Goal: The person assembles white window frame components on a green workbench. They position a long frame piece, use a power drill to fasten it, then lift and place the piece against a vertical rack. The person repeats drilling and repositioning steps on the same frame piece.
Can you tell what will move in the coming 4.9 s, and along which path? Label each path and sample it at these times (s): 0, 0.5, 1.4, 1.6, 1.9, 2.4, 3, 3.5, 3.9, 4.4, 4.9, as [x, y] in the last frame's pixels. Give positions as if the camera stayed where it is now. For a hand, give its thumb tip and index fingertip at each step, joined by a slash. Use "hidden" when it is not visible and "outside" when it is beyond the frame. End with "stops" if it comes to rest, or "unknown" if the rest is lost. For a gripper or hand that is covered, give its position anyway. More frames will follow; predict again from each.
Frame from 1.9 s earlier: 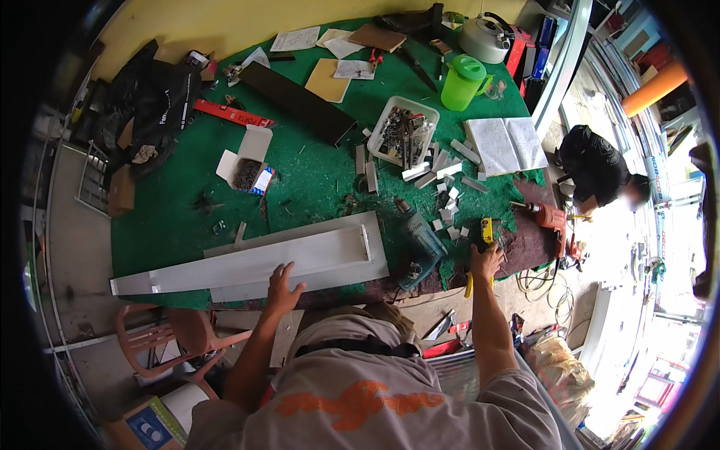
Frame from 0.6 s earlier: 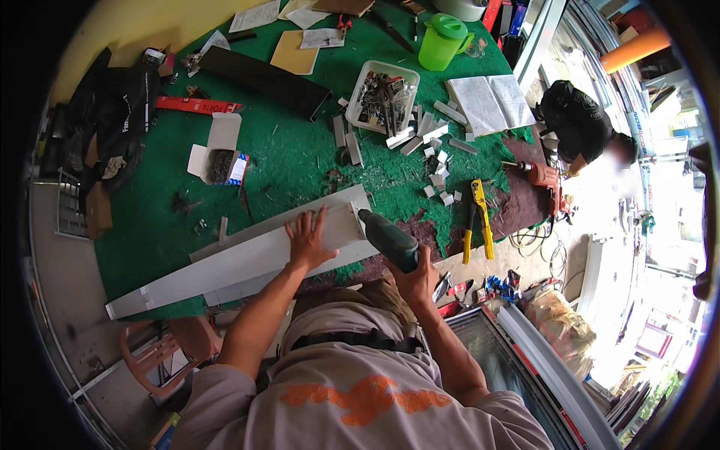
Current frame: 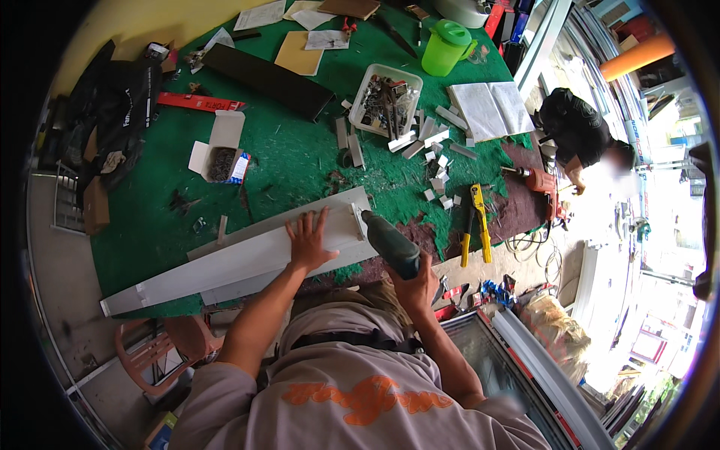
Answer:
teal power drill: [393, 244] [449, 226] [470, 233] [442, 226] [448, 230] [453, 233] [453, 241] [432, 245] [426, 248] [391, 259] [379, 252]
left hand: [335, 253]/[324, 207] [348, 252]/[349, 216] [365, 246]/[342, 199] [365, 247]/[348, 198] [366, 245]/[349, 201] unknown
right hand: [389, 268]/[416, 251] [450, 252]/[475, 238] [494, 269]/[459, 246] [467, 259]/[443, 238] [469, 269]/[447, 241] [470, 270]/[456, 241] [464, 276]/[460, 246] [434, 277]/[447, 248] [425, 280]/[440, 249] [393, 286]/[404, 248] [380, 278]/[389, 240]

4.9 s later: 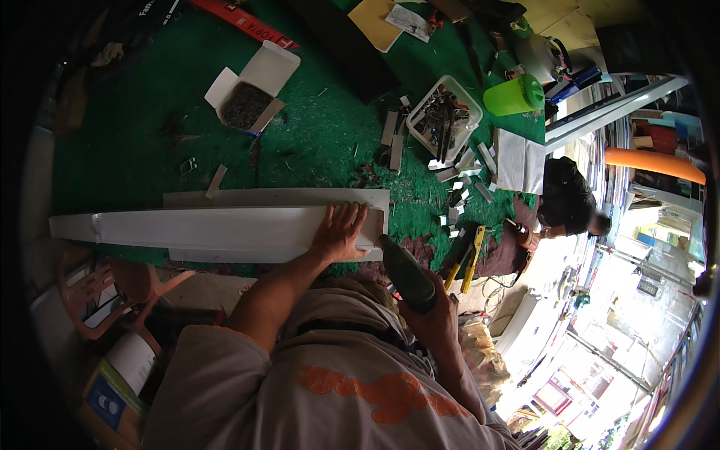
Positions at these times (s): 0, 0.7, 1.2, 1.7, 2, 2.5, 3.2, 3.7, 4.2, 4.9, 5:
yellow hand riveter: [470, 258] [470, 258] [470, 258] [470, 258] [470, 258] [470, 258] [470, 258] [470, 258] [470, 258] [462, 269] [421, 276]
teal power drill: [406, 274] [390, 267] [391, 266] [388, 266] [387, 266] [386, 268] [381, 264] [448, 246] [428, 232] stops
white frame piece with brackets: [219, 229] [219, 231] [221, 231] [219, 231] [218, 231] [217, 232] [222, 229] [225, 228] [239, 234] [214, 228] [211, 227]
right hand: [404, 302]/[422, 268] [387, 304]/[408, 264] [386, 303]/[407, 261] [384, 302]/[405, 261] [382, 304]/[403, 263] [380, 307]/[401, 264] [379, 300]/[392, 256] [459, 267]/[450, 258] [428, 260]/[441, 257] [454, 270]/[457, 266] [411, 282]/[418, 274]

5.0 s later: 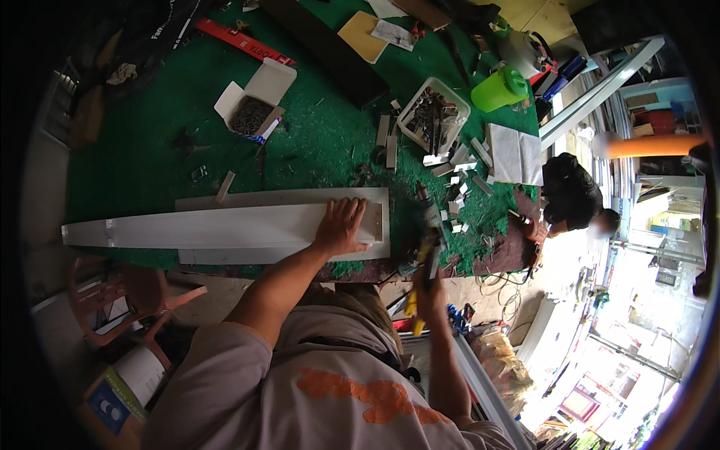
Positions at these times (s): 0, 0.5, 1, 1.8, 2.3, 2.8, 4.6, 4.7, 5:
yellow hand riveter: [426, 270] [389, 265] [399, 268] [397, 260] [392, 264] [395, 262] [464, 241] [466, 241] [466, 256]
white frame piece with brackets: [219, 227] [220, 228] [204, 230] [206, 229] [213, 227] [216, 228] stops
left hand: [365, 247]/[363, 200] [372, 247]/[367, 201] [380, 247]/[376, 201] [378, 248]/[375, 200] [374, 247]/[369, 200] [374, 247]/[369, 201] [279, 233]/[263, 210] [269, 237]/[251, 216] [248, 240]/[225, 228]
right hand: [416, 276]/[423, 268] [379, 266]/[390, 256] [381, 265]/[386, 265] [382, 260]/[392, 265] [379, 263]/[390, 268] [384, 269]/[396, 268] [454, 254]/[462, 252] [453, 251]/[462, 247] [366, 227]/[386, 214]

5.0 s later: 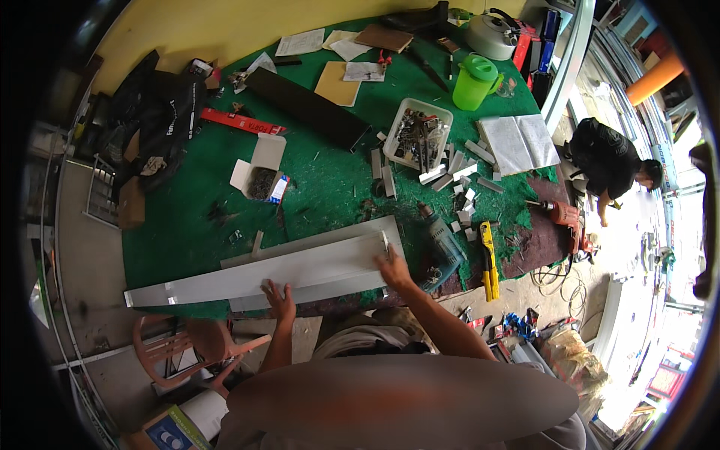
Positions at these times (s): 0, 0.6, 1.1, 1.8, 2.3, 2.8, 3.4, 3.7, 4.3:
white frame piece with brackets: [259, 277] [250, 278] [214, 283] [152, 234] [132, 198] [98, 183] [157, 296] [317, 395] outside
left hand: [288, 285]/[267, 279] [261, 292]/[243, 289] [210, 284]/[219, 283] [138, 258]/[134, 266] [121, 237]/[108, 251] [97, 236]/[86, 244] [117, 274]/[125, 234] [285, 399]/[318, 383] [375, 431]/[415, 426]
right hand: [383, 255]/[403, 239] [395, 249]/[401, 252] [378, 276]/[380, 241] [366, 253]/[378, 223] [378, 239]/[389, 208] [365, 263]/[379, 238] [348, 388]/[370, 379] outside outside

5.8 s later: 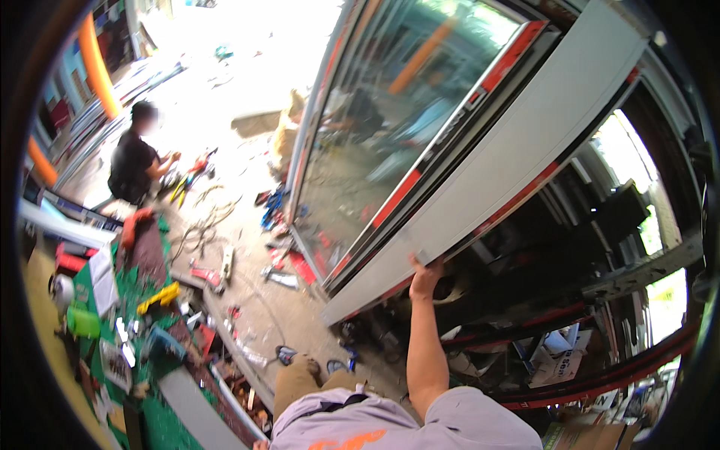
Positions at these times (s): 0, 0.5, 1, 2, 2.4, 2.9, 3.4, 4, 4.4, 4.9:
white frame piece with brackets: [478, 193] [499, 190] [457, 164] [548, 322] [555, 330] [581, 297] [580, 300] [543, 312] [536, 324] [536, 324]
left hand: [263, 428]/[263, 428] [259, 302]/[258, 302] [269, 299]/[268, 299] [244, 349]/[242, 349] [252, 379]/[251, 371] [311, 336]/[307, 332] [326, 326]/[322, 324] [275, 371]/[273, 364] [264, 382]/[263, 382] [263, 394]/[265, 393]
right hand: [411, 255]/[428, 242] [413, 261]/[427, 250] [389, 271]/[414, 252] [505, 348]/[519, 340] [511, 356]/[523, 347] [500, 351]/[510, 341] [495, 353]/[503, 343] [493, 342]/[498, 333] [470, 355]/[480, 352] [365, 350]/[369, 348]

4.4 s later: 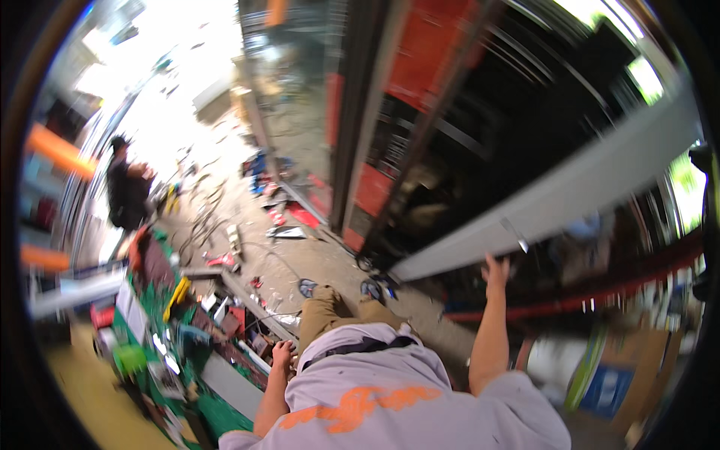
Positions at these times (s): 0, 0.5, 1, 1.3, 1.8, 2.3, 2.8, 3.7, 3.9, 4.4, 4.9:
plain white frame piece: hidden [236, 34] [236, 34] [236, 34] [236, 34] [251, 17] [235, 6] outside [151, 19] [95, 116] [74, 171]
left hand: [290, 339]/[291, 340] [297, 352]/[299, 350] [233, 298]/[237, 296] [211, 266]/[214, 264] [201, 262]/[204, 262] [197, 264]/[199, 265] [164, 128]/[167, 129] [173, 41]/[179, 41] [155, 59]/[161, 64] [102, 116]/[105, 115] [85, 160]/[91, 156]
right hand: [483, 256]/[495, 251] [376, 276]/[380, 274] [290, 207]/[296, 204] [249, 165]/[254, 162] [250, 9]/[280, 1] [271, 10]/[294, 3] [243, 30]/[263, 14] [246, 31]/[262, 33] [249, 28]/[262, 29] [271, 9]/[280, 7] [299, 10]/[314, 14]

